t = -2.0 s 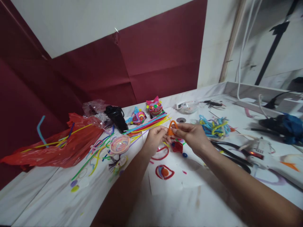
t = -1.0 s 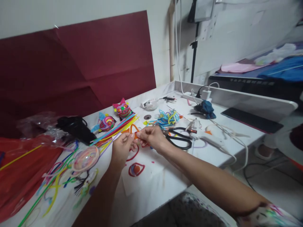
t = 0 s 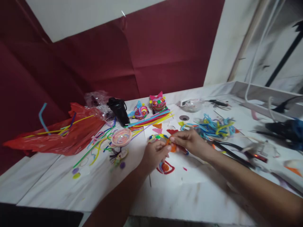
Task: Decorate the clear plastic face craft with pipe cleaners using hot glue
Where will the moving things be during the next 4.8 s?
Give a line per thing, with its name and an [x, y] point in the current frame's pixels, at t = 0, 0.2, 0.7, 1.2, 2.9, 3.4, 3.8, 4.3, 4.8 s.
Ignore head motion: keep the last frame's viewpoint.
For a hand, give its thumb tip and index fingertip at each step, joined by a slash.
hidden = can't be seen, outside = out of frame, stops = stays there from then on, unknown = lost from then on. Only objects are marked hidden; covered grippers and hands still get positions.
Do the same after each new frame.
small orange pipe cleaner loop: [171, 144] [164, 145] [165, 143] [154, 137] [148, 129] [151, 130] stops
pile of blue and yellow pipe cleaner scraps: [215, 127] [215, 127] [215, 127] [215, 127] [215, 127] [215, 127] [215, 127] [211, 118] [209, 122]
left hand: [170, 147]/[167, 152] [171, 148]/[169, 155] [169, 149]/[165, 154] [158, 141]/[155, 146] [152, 133]/[149, 140] [155, 133]/[153, 139] unknown
right hand: [167, 139]/[171, 147] [166, 140]/[170, 147] [165, 130]/[169, 141] [141, 130]/[140, 133] [214, 108]/[206, 110] [235, 129]/[229, 129] [241, 129]/[234, 122] [218, 118]/[218, 118] [211, 115]/[202, 108]

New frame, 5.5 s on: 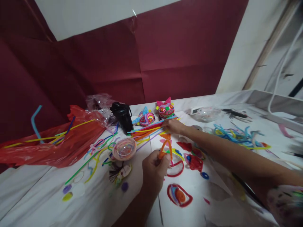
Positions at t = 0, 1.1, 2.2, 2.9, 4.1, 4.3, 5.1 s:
small orange pipe cleaner loop: [166, 147] [161, 147] [160, 144] [163, 147] [172, 153] stops
long orange pipe cleaner: [149, 131] [147, 108] [231, 139] [259, 91] [275, 135] [270, 139] [268, 148]
left hand: [168, 154]/[167, 165] [165, 152]/[163, 162] [164, 149]/[162, 158] [166, 152]/[165, 160] [179, 160]/[177, 164] [181, 162]/[178, 162] [179, 161]/[179, 165]
right hand: [167, 128]/[161, 129] [145, 114]/[149, 114] [248, 90]/[244, 84] [208, 136]/[205, 134] [190, 154]/[194, 148] [185, 157]/[189, 150] [183, 158]/[188, 152]

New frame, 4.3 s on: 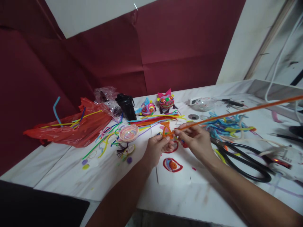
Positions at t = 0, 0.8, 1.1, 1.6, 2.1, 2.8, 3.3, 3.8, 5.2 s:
small orange pipe cleaner loop: [167, 132] [168, 132] [168, 131] [169, 132] [168, 131] [168, 131] [166, 128] [165, 127] [182, 119]
long orange pipe cleaner: [237, 113] [236, 121] [236, 123] [233, 115] [234, 130] [213, 129] [209, 127] [192, 125] [168, 115]
left hand: [173, 137]/[172, 139] [171, 136]/[172, 141] [171, 137]/[170, 137] [171, 136]/[170, 138] [169, 134]/[167, 138] [169, 134]/[168, 138] [166, 131]/[166, 136] [164, 129]/[167, 132] [181, 122]/[172, 122]
right hand: [175, 132]/[179, 128] [174, 134]/[179, 130] [176, 133]/[178, 132] [173, 134]/[180, 129] [172, 135]/[176, 133] [173, 134]/[174, 136] [170, 130]/[175, 136] [173, 129]/[169, 128] [185, 124]/[183, 119]

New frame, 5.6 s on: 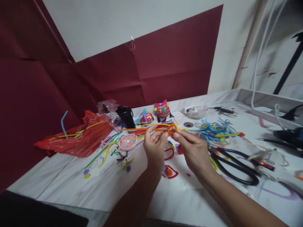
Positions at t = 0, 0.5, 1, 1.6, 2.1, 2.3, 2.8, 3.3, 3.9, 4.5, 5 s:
small orange pipe cleaner loop: [172, 129] [171, 130] [170, 131] [172, 131] [171, 134] [170, 134] [170, 135] [170, 135] [169, 135] stops
long orange pipe cleaner: [146, 130] [137, 127] [126, 146] [192, 180] [230, 160] [219, 105] [208, 126] [213, 126] [212, 130] [214, 137] [218, 147]
left hand: [167, 132]/[157, 126] [167, 134]/[150, 129] [166, 135]/[164, 134] [168, 140]/[172, 134] [168, 139]/[169, 136] [169, 138]/[167, 137] [171, 139]/[167, 138] [169, 138]/[165, 132] [167, 135]/[168, 139] [169, 140]/[169, 140] [168, 140]/[167, 140]
right hand: [173, 134]/[173, 129] [172, 135]/[171, 131] [171, 135]/[171, 133] [173, 136]/[173, 136] [173, 138]/[173, 137] [172, 138]/[172, 137] [170, 138]/[172, 139] [172, 134]/[175, 138] [170, 136]/[175, 137] [170, 138]/[175, 136] [170, 139]/[174, 140]

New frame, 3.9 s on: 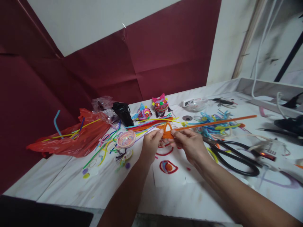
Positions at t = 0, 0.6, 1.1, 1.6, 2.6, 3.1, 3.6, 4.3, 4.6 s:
long orange pipe cleaner: [213, 123] [214, 130] [219, 141] [220, 141] [205, 130] [178, 124] [175, 120] [161, 123] [153, 126]
left hand: [165, 130]/[166, 134] [168, 136]/[167, 136] [167, 136]/[166, 135] [166, 134]/[166, 135] [165, 135]/[163, 133] stops

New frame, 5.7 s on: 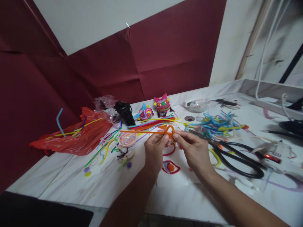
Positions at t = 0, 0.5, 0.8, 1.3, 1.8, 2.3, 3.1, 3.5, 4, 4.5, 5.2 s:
long orange pipe cleaner: [144, 132] [141, 136] [142, 142] [196, 165] [197, 125] [195, 126] [196, 125] [206, 131] [202, 134] [196, 128] [182, 127]
left hand: [169, 135]/[167, 134] [166, 136]/[166, 134] [165, 136]/[163, 135] [167, 139]/[170, 136] [168, 138]/[168, 137] [168, 140]/[169, 140] [171, 138]/[169, 137] [172, 137]/[169, 137] [171, 137]/[168, 135] stops
right hand: [173, 134]/[173, 133] [172, 135]/[173, 133] [172, 135]/[173, 134] [173, 135]/[174, 134] [173, 138]/[173, 137] [171, 139]/[172, 139] [173, 135]/[177, 138] [174, 136]/[178, 137] [174, 135]/[178, 135] [177, 135]/[177, 135] [173, 136]/[173, 132]

